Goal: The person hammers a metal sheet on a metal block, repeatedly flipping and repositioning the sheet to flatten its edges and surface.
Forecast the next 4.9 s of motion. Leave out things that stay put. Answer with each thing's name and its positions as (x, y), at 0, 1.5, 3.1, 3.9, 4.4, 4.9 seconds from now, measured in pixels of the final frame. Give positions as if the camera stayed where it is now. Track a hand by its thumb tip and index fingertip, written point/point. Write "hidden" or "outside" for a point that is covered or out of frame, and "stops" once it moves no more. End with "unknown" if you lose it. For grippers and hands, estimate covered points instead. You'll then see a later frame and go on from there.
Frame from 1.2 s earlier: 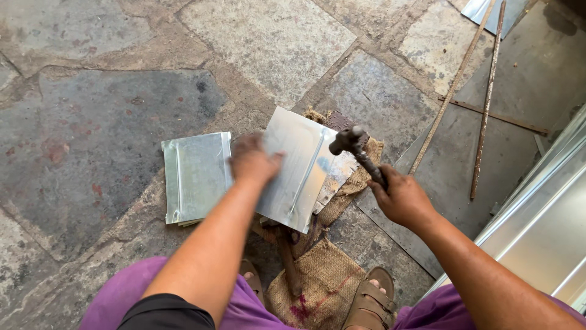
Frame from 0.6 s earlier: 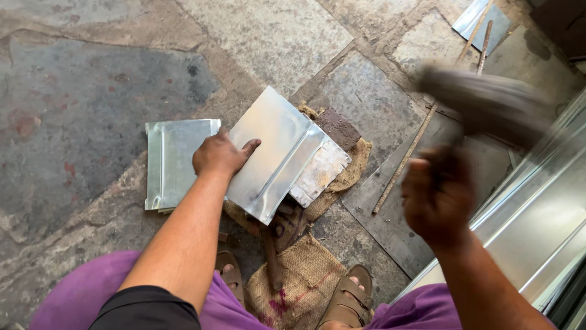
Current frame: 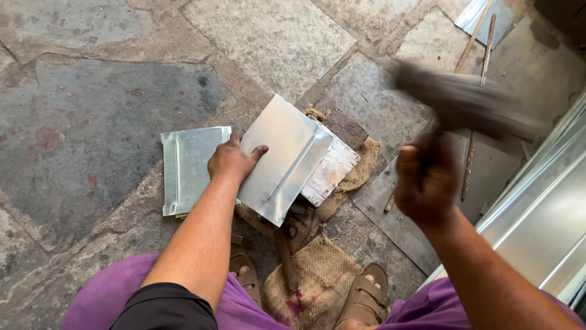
dark metal hammer: (447, 122) (365, 163) (561, 128) (441, 189) (549, 185) (513, 107)
shiny grooved metal sheet: (279, 159) (286, 156) (291, 151) (293, 145) (295, 140) (294, 139)
left hand: (269, 150)/(238, 138) (278, 164)/(256, 124) (283, 160)/(257, 121) (286, 166)/(258, 122) (290, 160)/(257, 118) (289, 161)/(257, 120)
right hand: (393, 158)/(395, 159) (361, 179)/(365, 164) (458, 152)/(454, 159) (405, 177)/(402, 178) (448, 176)/(452, 176) (426, 154)/(430, 155)

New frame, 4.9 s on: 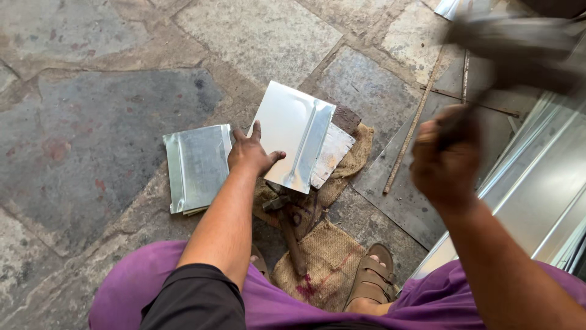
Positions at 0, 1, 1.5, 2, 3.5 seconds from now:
dark metal hammer: (490, 82) (354, 145) (342, 165) (490, 158) (341, 172)
right hand: (416, 134)/(420, 135) (368, 182)/(367, 178) (361, 184)/(353, 171) (418, 161)/(426, 165) (366, 201)/(364, 185)

